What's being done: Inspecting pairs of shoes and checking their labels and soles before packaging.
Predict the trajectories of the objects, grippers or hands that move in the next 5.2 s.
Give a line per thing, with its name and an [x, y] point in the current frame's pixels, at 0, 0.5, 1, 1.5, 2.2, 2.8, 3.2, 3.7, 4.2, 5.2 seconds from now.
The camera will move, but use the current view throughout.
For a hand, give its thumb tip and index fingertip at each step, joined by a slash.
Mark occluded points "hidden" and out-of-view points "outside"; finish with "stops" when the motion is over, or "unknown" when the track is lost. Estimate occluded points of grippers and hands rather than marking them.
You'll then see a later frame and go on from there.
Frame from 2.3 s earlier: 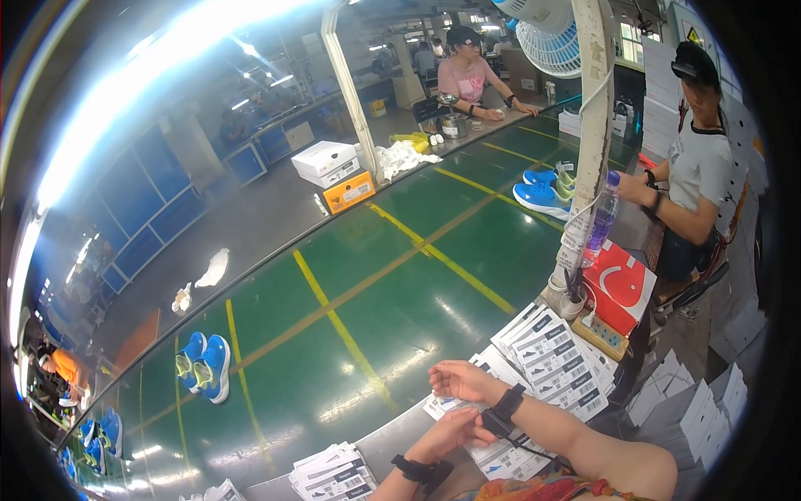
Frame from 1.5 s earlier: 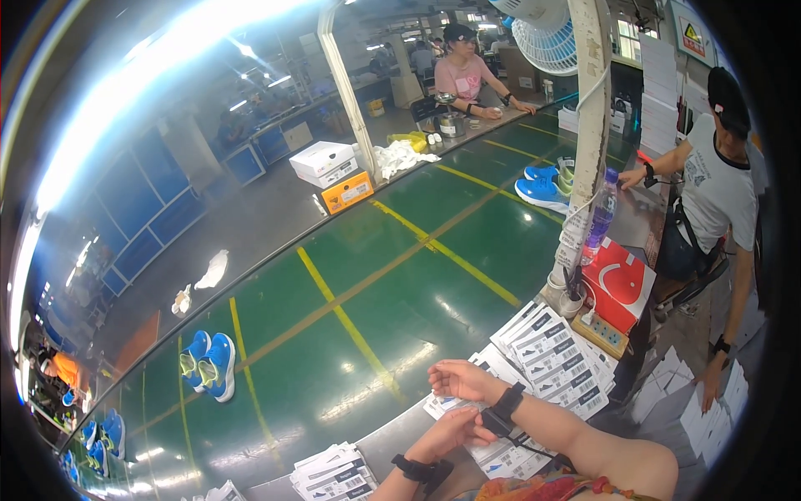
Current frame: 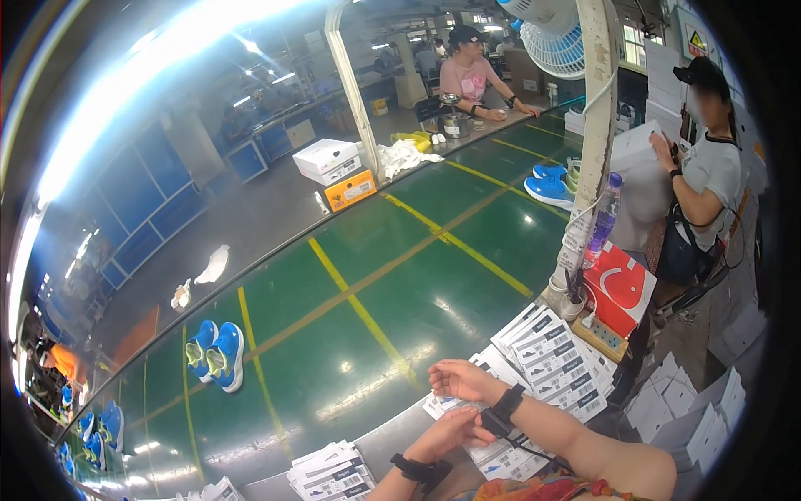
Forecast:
left hand: [473, 408]/[479, 423] [472, 408]/[479, 423] [474, 404]/[481, 419] [474, 409]/[480, 423] [474, 411]/[479, 426] [476, 412]/[480, 427] [476, 412]/[480, 427] [475, 412]/[481, 426] [477, 413]/[484, 411] [480, 433]/[478, 407]

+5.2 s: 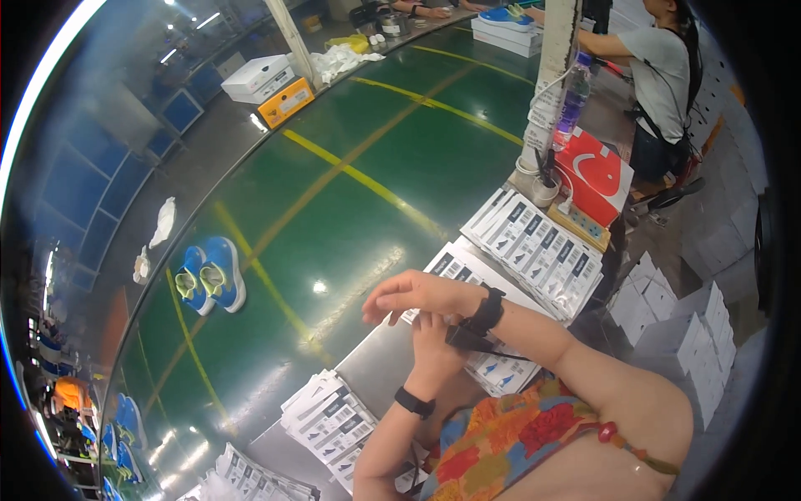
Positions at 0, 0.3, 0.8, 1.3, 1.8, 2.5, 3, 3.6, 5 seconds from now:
black sneaker with white sole: hidden hidden hidden outside outside outside outside [223, 490] [348, 468]
black sneaker with white sole: hidden hidden hidden outside outside outside outside [183, 478] [366, 431]
left hand: [467, 336]/[459, 307] [469, 338]/[454, 320] [467, 338]/[455, 319] [468, 335]/[450, 318] [475, 331]/[461, 314] [421, 356]/[407, 332] outside [185, 494]/[184, 494] [300, 444]/[297, 442]
right hand: [379, 302]/[368, 312] [410, 249]/[399, 257] [406, 255]/[397, 262] [411, 253]/[403, 259] [414, 249]/[407, 254] [413, 244]/[405, 247] [404, 255]/[395, 261] [383, 430]/[356, 412] [302, 413]/[312, 409]

